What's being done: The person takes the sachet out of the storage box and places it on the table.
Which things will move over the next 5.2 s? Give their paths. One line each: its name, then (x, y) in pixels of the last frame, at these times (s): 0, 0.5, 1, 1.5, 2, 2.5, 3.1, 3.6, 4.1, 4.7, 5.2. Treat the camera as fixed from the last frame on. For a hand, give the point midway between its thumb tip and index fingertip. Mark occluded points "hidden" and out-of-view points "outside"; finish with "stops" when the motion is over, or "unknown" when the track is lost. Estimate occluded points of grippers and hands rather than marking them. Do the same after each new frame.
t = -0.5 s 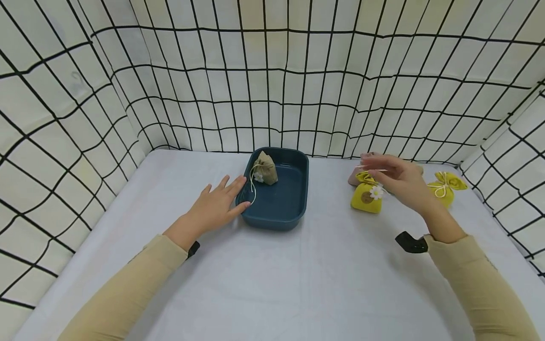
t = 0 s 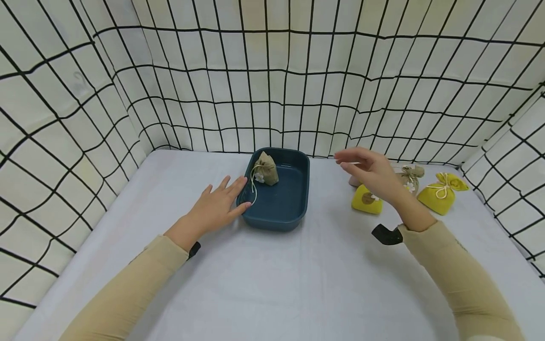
beige drawstring sachet with white daisy: (266, 170) (266, 170) (266, 170) (266, 170) (266, 170) (265, 170) (267, 169) (268, 167) (270, 165) (275, 161) (279, 160)
right hand: (327, 161) (314, 148) (295, 140) (273, 144) (262, 158) (255, 165) (256, 165) (258, 163) (259, 160) (264, 156) (267, 155)

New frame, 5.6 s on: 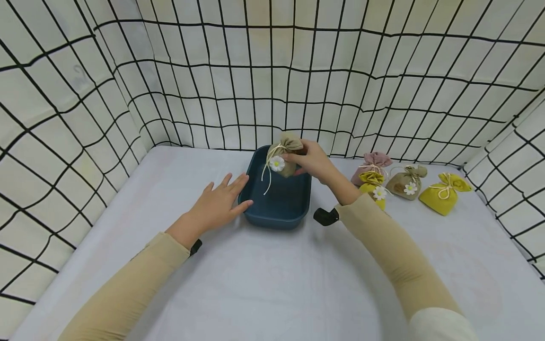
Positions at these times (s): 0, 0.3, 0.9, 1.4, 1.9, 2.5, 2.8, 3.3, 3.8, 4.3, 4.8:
beige drawstring sachet with white daisy: (285, 157) (289, 160) (303, 172) (322, 172) (342, 172) (371, 171) (379, 175) (397, 180) (411, 186) (414, 196) (414, 205)
right hand: (273, 151) (277, 155) (293, 167) (314, 167) (335, 169) (364, 168) (372, 172) (393, 176) (409, 186) (412, 197) (410, 202)

